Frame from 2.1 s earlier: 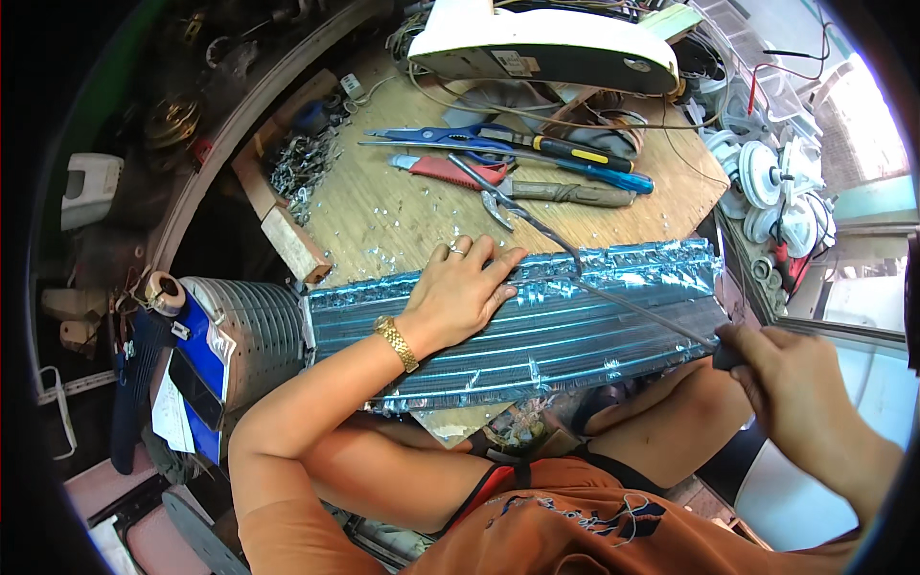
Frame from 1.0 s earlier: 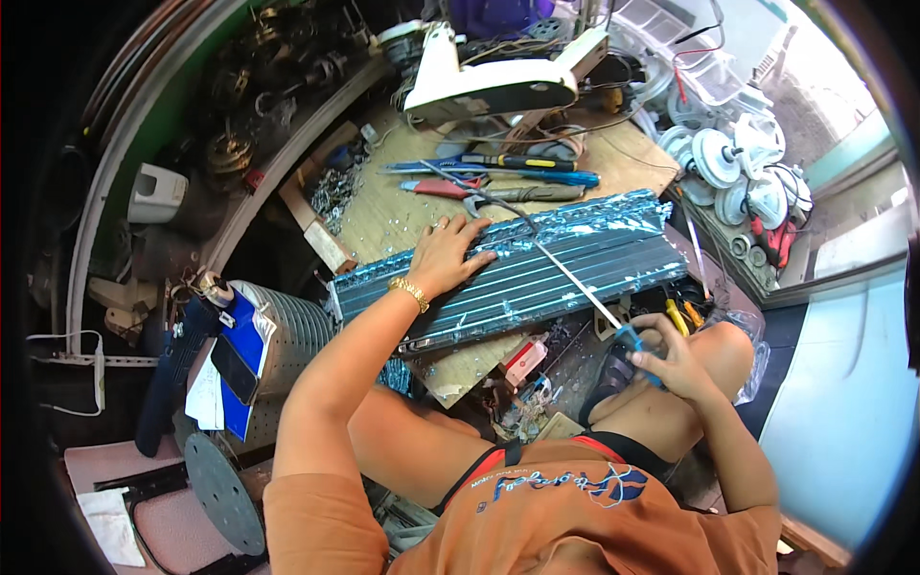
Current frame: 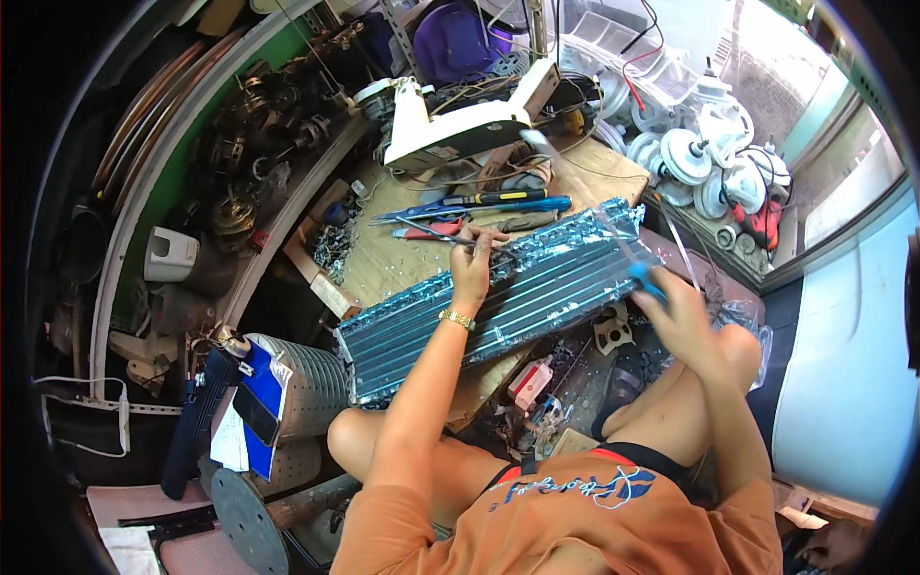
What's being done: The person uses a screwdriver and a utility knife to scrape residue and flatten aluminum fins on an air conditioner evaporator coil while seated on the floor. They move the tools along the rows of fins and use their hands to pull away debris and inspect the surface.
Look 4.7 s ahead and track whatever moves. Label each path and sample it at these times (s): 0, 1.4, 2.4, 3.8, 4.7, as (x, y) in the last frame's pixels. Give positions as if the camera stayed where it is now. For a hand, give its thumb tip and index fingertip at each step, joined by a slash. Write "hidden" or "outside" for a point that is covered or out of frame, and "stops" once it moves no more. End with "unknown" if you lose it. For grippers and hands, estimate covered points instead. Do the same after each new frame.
blue finned evaporator coil: (500, 295) (487, 315) (492, 313) stops
long blue-handled screwdriver: (604, 227) (486, 242) (511, 295) (519, 273) (527, 273)
bent copper tube: (457, 240) hidden (465, 341) stops
left hand: (489, 230)/(503, 244) (474, 382)/(436, 339) (461, 336)/(421, 304) (461, 335)/(428, 304) (460, 334)/(429, 302)
right hand: (638, 297)/(641, 276) (530, 237)/(539, 210) (573, 290)/(546, 279) (573, 264)/(553, 257) (573, 271)/(554, 264)

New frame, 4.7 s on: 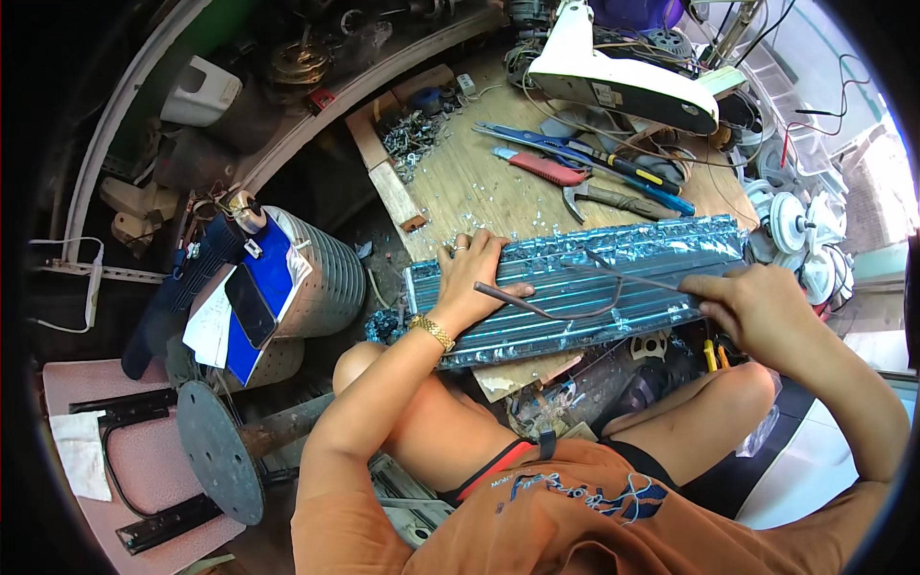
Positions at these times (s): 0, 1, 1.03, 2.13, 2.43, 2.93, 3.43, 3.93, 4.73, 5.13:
blue finned evaporator coil: (578, 287) (578, 286) (578, 285) (592, 282) stops
long blue-handled screwdriver: (661, 285) (672, 278) (672, 278) (668, 336) (655, 323) (636, 334) (621, 336) (700, 283) (640, 212) (640, 212)
bent copper tube: (561, 316) (561, 316) (561, 316) (561, 316) (561, 316) (561, 316) (561, 316) (561, 316) (570, 347) (482, 337)
left hand: (528, 297)/(503, 247) (527, 296)/(503, 247) (527, 296)/(502, 247) (568, 282)/(568, 229) (575, 284)/(569, 231) (582, 295)/(572, 236) (579, 292)/(569, 235) (572, 275)/(568, 219) (622, 257)/(617, 300) (510, 269)/(528, 320)
right hand: (710, 310)/(693, 291) (726, 304)/(709, 283) (725, 304)/(708, 284) (710, 406)/(703, 362) (695, 381)/(681, 338) (667, 385)/(674, 341) (643, 402)/(647, 365) (736, 360)/(741, 323) (606, 236)/(608, 210) (604, 231)/(610, 223)

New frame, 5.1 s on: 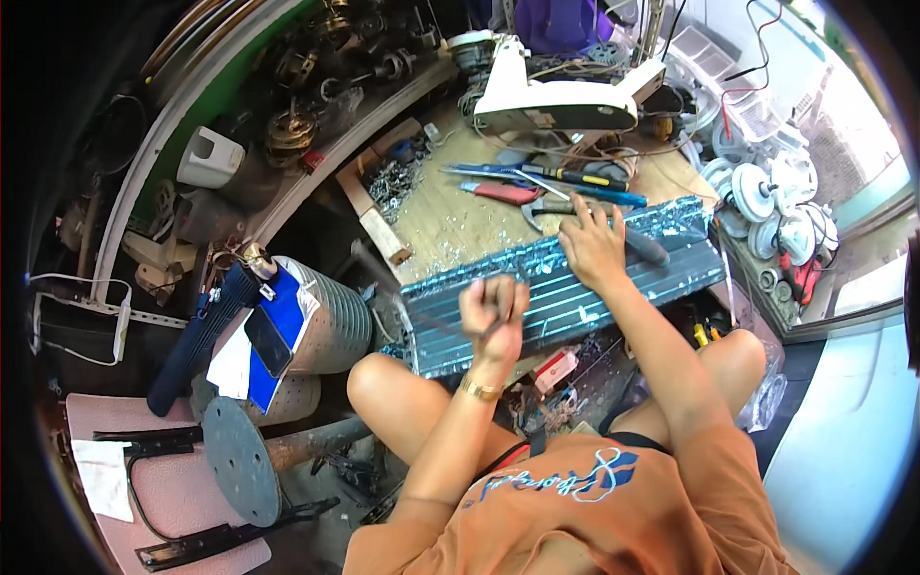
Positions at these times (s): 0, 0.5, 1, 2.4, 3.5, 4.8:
blue finned evaporator coil: (563, 285) (562, 289) (541, 290) (541, 282) (536, 291) (539, 295)
long blue-handled screwdriver: (589, 216) (589, 216) (589, 216) (491, 310) (464, 312) (486, 303)
bent copper tube: (453, 333) (441, 369) (422, 218) stops
left hand: (467, 275)/(491, 316) (460, 312)/(481, 351) (403, 275)/(391, 258) (451, 308)/(418, 290) (448, 315)/(412, 290) (445, 318)/(411, 298)
right hand: (561, 236)/(567, 229) (563, 239)/(567, 227) (570, 236)/(569, 190) (572, 330)/(548, 303) (530, 334)/(521, 317) (554, 326)/(547, 306)

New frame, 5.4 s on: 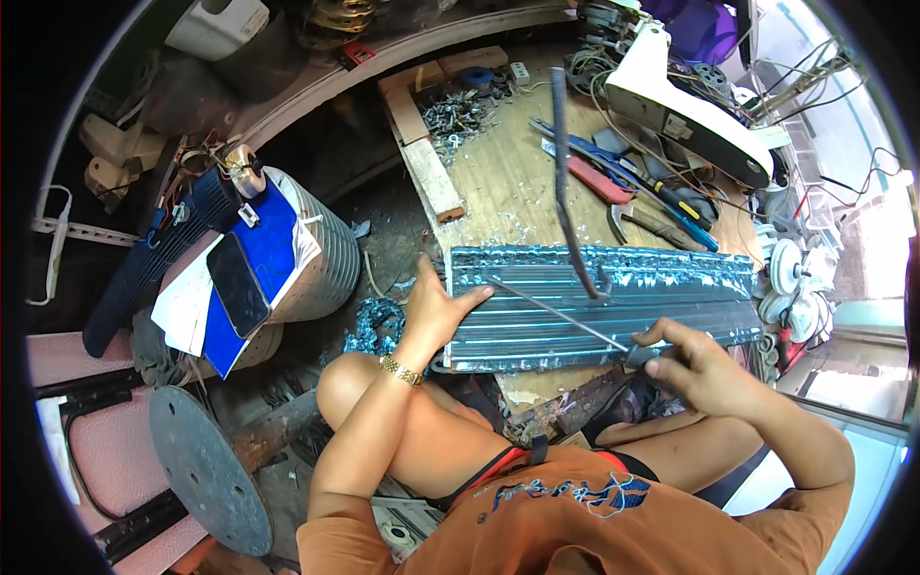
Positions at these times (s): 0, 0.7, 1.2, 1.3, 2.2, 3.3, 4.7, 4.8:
blue finned evaporator coil: (604, 306) (610, 307) (611, 305) (612, 305) (601, 305) (609, 303) (620, 298) (621, 299)
long blue-handled screwdriver: (586, 328) (619, 323) (628, 326) (633, 322) (629, 327) (633, 334) (649, 338) (645, 338)
left hand: (486, 292)/(442, 262) (511, 295)/(487, 245) (514, 294)/(488, 244) (512, 291)/(491, 237) (533, 300)/(504, 248) (555, 304)/(527, 248) (558, 297)/(543, 241) (559, 299)/(544, 243)
right hand: (648, 371)/(640, 350) (682, 363)/(674, 333) (681, 376)/(677, 347) (697, 373)/(688, 344) (690, 372)/(684, 338) (694, 386)/(690, 355) stops

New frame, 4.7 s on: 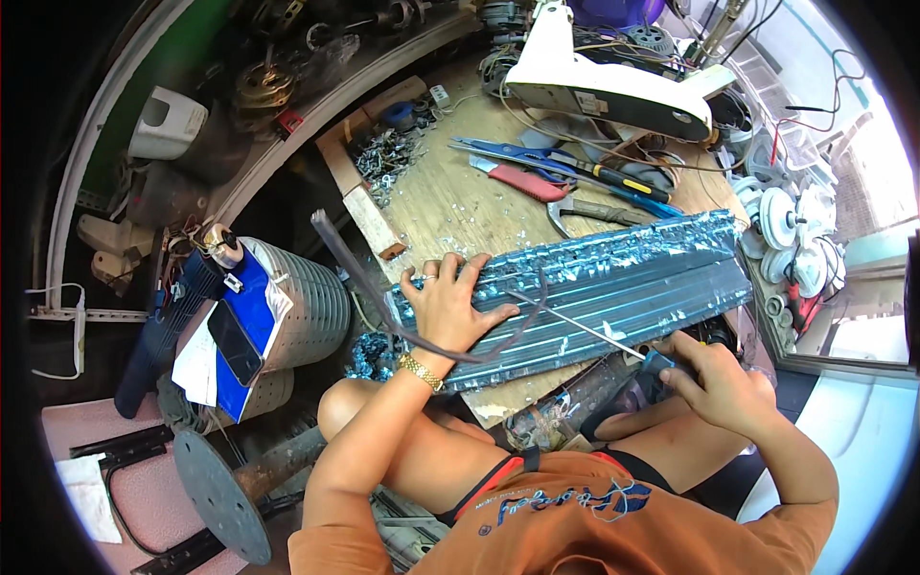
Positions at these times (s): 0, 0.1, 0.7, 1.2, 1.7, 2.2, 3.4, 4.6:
long blue-handled screwdriver: (601, 336) (592, 331) (607, 334) (637, 359) (604, 405) (604, 423) (552, 404) (617, 397)
right hand: (663, 378)/(661, 350) (658, 383)/(654, 353) (662, 378)/(661, 353) (669, 384)/(671, 359) (666, 377)/(660, 355) (668, 385)/(664, 359) (650, 362)/(654, 335) (629, 389)/(639, 363)

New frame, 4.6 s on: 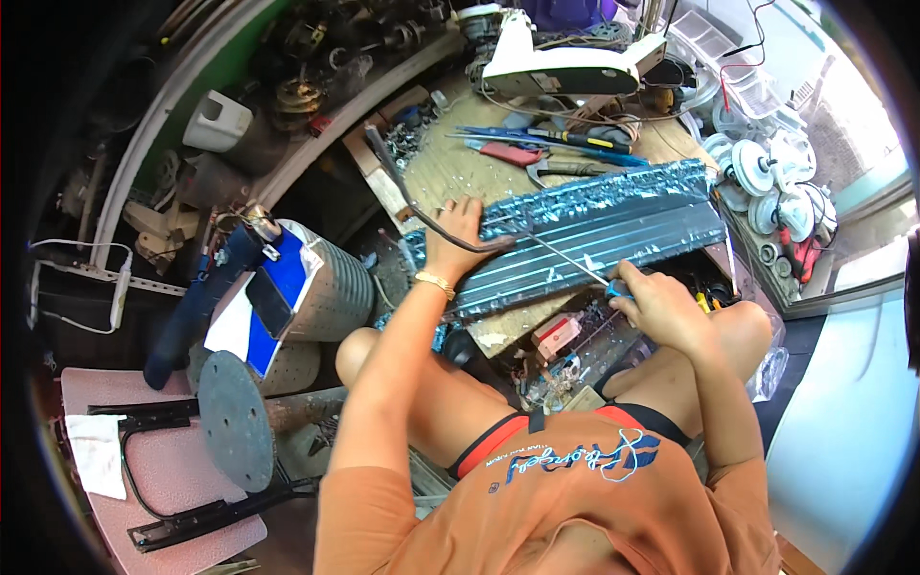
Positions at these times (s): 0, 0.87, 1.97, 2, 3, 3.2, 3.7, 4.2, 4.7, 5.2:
blue finned evaporator coil: (566, 237) (587, 239) (580, 238) (575, 233) (570, 230) (573, 225) (565, 230) (571, 229) (577, 228) (557, 231)
long blue-handled screwdriver: (582, 269) (530, 175) stops
bent copper tube: (428, 223) (457, 198) (405, 330) (401, 328) (357, 386) (369, 365) (345, 341) (324, 367) (345, 353) (292, 311)
left hand: (511, 241)/(477, 212) (535, 208)/(541, 224) (438, 281)/(459, 321) (442, 277)/(464, 318) (407, 344)/(421, 375) (481, 302)/(485, 313) (405, 303)/(436, 339) (385, 344)/(416, 375) (446, 336)/(466, 351) (353, 294)/(384, 333)
right hand: (615, 305)/(620, 280) (582, 195)/(580, 162) (544, 181)/(550, 182) (543, 181)/(548, 179) (503, 185)/(509, 173) (478, 198)/(482, 184) (472, 204)/(481, 205) (473, 200)/(482, 197) (459, 200)/(470, 201) (458, 195)/(468, 199)

